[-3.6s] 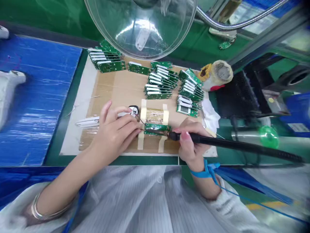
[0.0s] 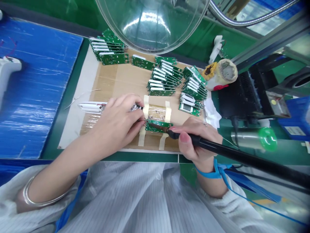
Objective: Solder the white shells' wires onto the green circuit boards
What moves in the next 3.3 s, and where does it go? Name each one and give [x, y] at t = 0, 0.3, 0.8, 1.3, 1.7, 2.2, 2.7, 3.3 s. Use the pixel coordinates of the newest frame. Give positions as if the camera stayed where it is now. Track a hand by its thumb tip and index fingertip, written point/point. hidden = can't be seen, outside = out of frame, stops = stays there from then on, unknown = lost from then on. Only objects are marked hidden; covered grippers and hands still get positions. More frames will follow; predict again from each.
black soldering iron: [196, 140] [211, 133] [201, 130] [198, 132] [197, 135] [214, 133] [179, 142] [171, 147]
white plastic shell with wires: [109, 107] [109, 107] [108, 107] [109, 108] [109, 108] [109, 109] [118, 128] [149, 146]
left hand: [142, 120]/[140, 124] [143, 120]/[142, 123] [139, 119]/[141, 121] [141, 122]/[142, 126] [142, 122]/[141, 126] [141, 122]/[143, 126] [125, 149]/[131, 127] [147, 154]/[147, 157]
right hand: [179, 130]/[173, 132] [221, 127]/[200, 126] [199, 122]/[184, 124] [184, 125]/[175, 126] [179, 128]/[173, 128] [201, 131]/[195, 123] [157, 147]/[168, 123] [146, 167]/[165, 130]

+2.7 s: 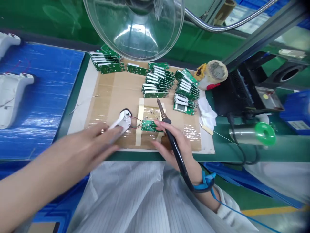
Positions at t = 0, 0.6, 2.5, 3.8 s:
black soldering iron: [172, 139] [165, 144] [230, 118] [203, 148]
white plastic shell with wires: [115, 128] [144, 144] [139, 151] [141, 151]
left hand: [122, 147]/[128, 127] [142, 152]/[143, 155] [145, 137]/[152, 139] [148, 132]/[150, 135]
right hand: [153, 145]/[159, 122] [142, 165]/[156, 127] [215, 107]/[215, 97] [192, 144]/[183, 140]

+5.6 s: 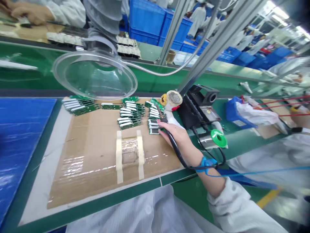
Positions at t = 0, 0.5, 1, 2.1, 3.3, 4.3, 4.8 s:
black soldering iron: [170, 134] [175, 142] [145, 159] [163, 147] [158, 154] [187, 122] [176, 134]
white plastic shell with wires: hidden hidden [52, 166] [104, 192] [104, 192] [104, 192] [103, 197]
green circuit board: [155, 130] [154, 134] [129, 159] [134, 156] stops
green circuit board: [155, 124] [155, 129] [157, 132] stops
right hand: [160, 132]/[156, 122] [161, 139]/[158, 130] [137, 160]/[125, 152] [158, 144]/[152, 144] [148, 150]/[143, 152] [179, 119]/[180, 108] [167, 131]/[170, 120]

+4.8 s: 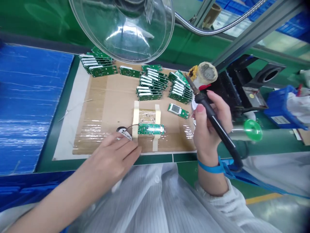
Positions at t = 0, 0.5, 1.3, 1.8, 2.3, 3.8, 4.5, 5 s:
black soldering iron: [210, 113] [186, 128] [185, 130] [184, 130] [181, 131] [178, 132] [180, 134] [182, 132]
white plastic shell with wires: [120, 157] [101, 121] [100, 119] [100, 115] stops
left hand: [128, 148]/[139, 151] [131, 125]/[133, 128] [132, 125]/[133, 128] [131, 124]/[135, 128] [133, 123]/[133, 129] [134, 124]/[133, 128] stops
right hand: [197, 107]/[205, 94] [180, 122]/[171, 123] [181, 124]/[171, 127] [179, 124]/[169, 127] [170, 126]/[164, 127] [168, 127]/[163, 128] [170, 128]/[164, 130] [178, 126]/[168, 129]

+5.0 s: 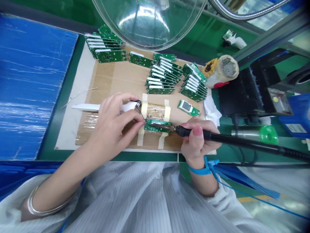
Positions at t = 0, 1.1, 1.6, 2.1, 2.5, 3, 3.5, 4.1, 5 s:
black soldering iron: [199, 133] [193, 135] [201, 133] [201, 132] [195, 130] [214, 129] [181, 142] [171, 147] [211, 158]
white plastic shell with wires: [105, 107] [105, 110] [105, 110] [105, 106] [106, 106] [105, 107] [123, 136] [146, 144] [148, 149]
left hand: [140, 121]/[141, 123] [139, 123]/[139, 126] [130, 124]/[142, 123] [140, 119]/[144, 122] [140, 119]/[141, 121] [140, 119]/[141, 122] [126, 152]/[134, 128] [148, 142]/[143, 147] [152, 131]/[153, 134]
right hand: [194, 126]/[181, 128] [182, 128]/[175, 129] [199, 125]/[184, 127] [197, 124]/[184, 126] [185, 124]/[177, 125] [206, 125]/[198, 117] [154, 150]/[166, 121] [144, 164]/[165, 127] [197, 151]/[189, 145]

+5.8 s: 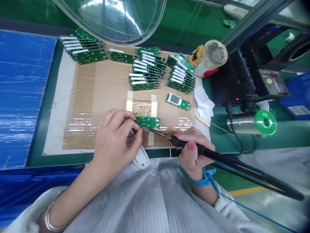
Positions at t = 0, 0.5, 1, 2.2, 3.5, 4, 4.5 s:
black soldering iron: [195, 148] [214, 135] [232, 112] [205, 127] [157, 129] [158, 131] [196, 112]
green circuit board: [148, 122] [148, 122] [148, 122] [147, 122] [139, 122] [141, 122] [144, 122]
white plastic shell with wires: hidden hidden hidden hidden [7, 105] [117, 140] [117, 140]
left hand: [138, 128]/[138, 132] [138, 128]/[137, 132] [136, 128]/[138, 131] [140, 131]/[137, 134] [20, 111]/[7, 111] [93, 108]/[102, 109] [129, 109]/[129, 113]
right hand: [184, 141]/[175, 137] [221, 132]/[202, 128] [218, 98]/[222, 84] [189, 120]/[190, 105] [147, 129]/[131, 117] [150, 129]/[136, 116] [182, 107]/[180, 100]

